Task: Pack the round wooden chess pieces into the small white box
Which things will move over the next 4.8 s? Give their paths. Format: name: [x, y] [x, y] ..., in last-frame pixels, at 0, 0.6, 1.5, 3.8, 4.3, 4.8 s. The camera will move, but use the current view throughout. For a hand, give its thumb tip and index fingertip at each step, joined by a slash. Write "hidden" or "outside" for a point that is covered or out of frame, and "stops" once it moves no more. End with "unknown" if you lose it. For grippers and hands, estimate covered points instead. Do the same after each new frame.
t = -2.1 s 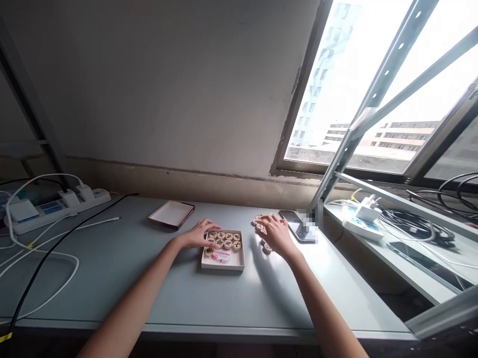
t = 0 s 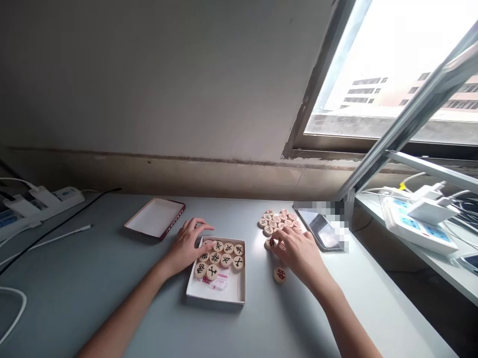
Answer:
round wooden chess piece, black character: [272, 244] [220, 282] [220, 282] [220, 282] [220, 282] hidden
round wooden chess piece, black character: hidden hidden [238, 268] [233, 259] [233, 259] hidden
round wooden chess piece, black character: hidden hidden hidden hidden [253, 238] [206, 275]
left hand: [215, 244]/[215, 234] [216, 260]/[220, 235] [203, 243]/[192, 253] unknown
right hand: [275, 243]/[276, 241] [231, 275]/[232, 265] [230, 278]/[234, 281] [263, 235]/[260, 232] [251, 239]/[252, 235] [207, 277]/[207, 268]

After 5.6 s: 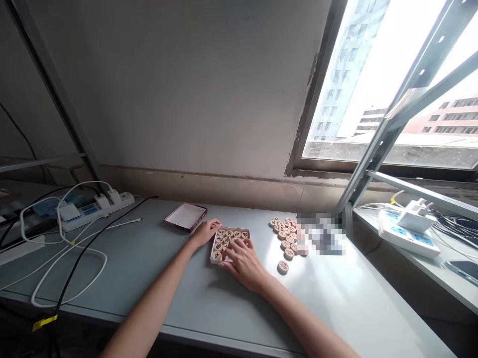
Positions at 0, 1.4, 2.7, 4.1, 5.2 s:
round wooden chess piece, black character: hidden hidden hidden [258, 249] [246, 259]
right hand: [221, 259]/[225, 257] [232, 253]/[236, 259] [240, 256]/[239, 247] [256, 247]/[253, 240] [270, 256]/[269, 248]

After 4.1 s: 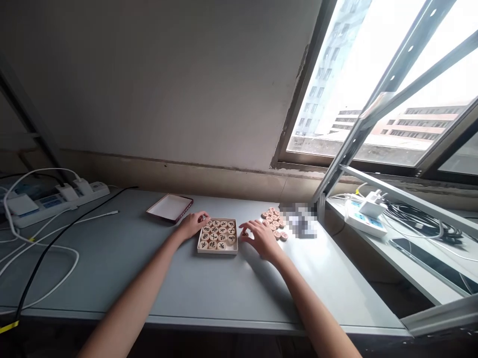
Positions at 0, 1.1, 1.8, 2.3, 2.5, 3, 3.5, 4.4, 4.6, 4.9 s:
round wooden chess piece, black character: [243, 237] [231, 246] stops
round wooden chess piece, red character: hidden hidden hidden hidden [251, 210] [236, 213] [215, 221] stops
round wooden chess piece, red character: hidden hidden hidden hidden hidden hidden [254, 211] [221, 222] stops
left hand: [210, 219]/[208, 221] [207, 217]/[208, 220] [207, 215]/[209, 221] [209, 219]/[209, 221] [208, 217]/[210, 221] [206, 217]/[209, 220] [203, 227]/[194, 231] stops
right hand: [242, 236]/[239, 229] [255, 243]/[254, 236] [212, 223]/[210, 214] [260, 217]/[254, 215] [258, 216]/[249, 212] [238, 213]/[241, 214] [228, 215]/[228, 209] [223, 224]/[222, 220] [233, 215]/[231, 211] [263, 219]/[258, 219]

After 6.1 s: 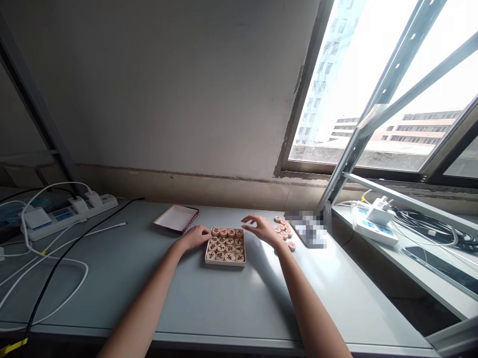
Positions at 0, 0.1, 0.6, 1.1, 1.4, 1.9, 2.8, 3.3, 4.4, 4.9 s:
round wooden chess piece, red character: hidden hidden [260, 227] [246, 224] [220, 231] [218, 232] hidden hidden [218, 232] [218, 232]
round wooden chess piece, red character: hidden hidden hidden hidden hidden hidden hidden hidden [249, 228] [234, 234]
left hand: [211, 236]/[204, 240] [210, 236]/[203, 240] [212, 235]/[207, 243] [215, 229]/[210, 242] [216, 230]/[212, 241] [221, 229]/[211, 241] [219, 230]/[210, 242] [215, 229]/[210, 242] [217, 240]/[205, 247] [217, 240]/[207, 249]
right hand: [245, 226]/[243, 223] [260, 222]/[260, 221] [263, 231]/[257, 226] [242, 226]/[241, 222] [221, 236]/[215, 232] [270, 227]/[265, 225] [225, 232]/[227, 231] [226, 234]/[226, 229] [252, 227]/[247, 231] [243, 221]/[243, 221]

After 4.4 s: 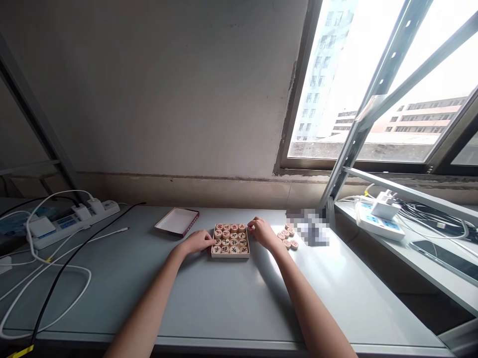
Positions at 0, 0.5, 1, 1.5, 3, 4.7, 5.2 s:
round wooden chess piece, red character: [250, 228] [234, 235] stops
round wooden chess piece, red character: hidden [258, 236] [241, 231] [242, 235] stops
right hand: [253, 227]/[248, 231] [242, 221]/[242, 222] [233, 236]/[235, 234] [258, 235]/[255, 234] [265, 227]/[260, 226] unknown

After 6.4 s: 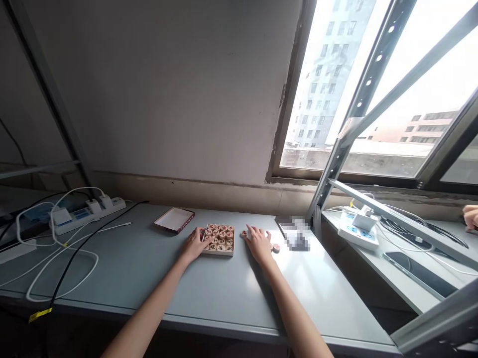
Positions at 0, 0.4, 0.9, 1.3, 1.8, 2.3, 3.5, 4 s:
round wooden chess piece, red character: [244, 235] [230, 230] [221, 230] [213, 229] [202, 229] stops
round wooden chess piece, red character: hidden hidden [250, 235] [250, 235] [253, 238] [222, 239] [223, 233] [223, 233]
round wooden chess piece, red character: hidden hidden hidden hidden hidden [255, 240] [252, 246] [239, 240]
left hand: [210, 236]/[204, 232] [209, 235]/[204, 233] [202, 229]/[203, 236] [203, 231]/[204, 238] [204, 234]/[202, 243] [203, 235]/[202, 244] [207, 229]/[203, 236] [207, 228]/[203, 237]
right hand: [248, 235]/[247, 230] [231, 230]/[232, 229] [214, 240]/[216, 236] [221, 236]/[222, 238] [253, 235]/[256, 237] [221, 237]/[226, 240] [257, 246]/[257, 241] [243, 243]/[241, 238]

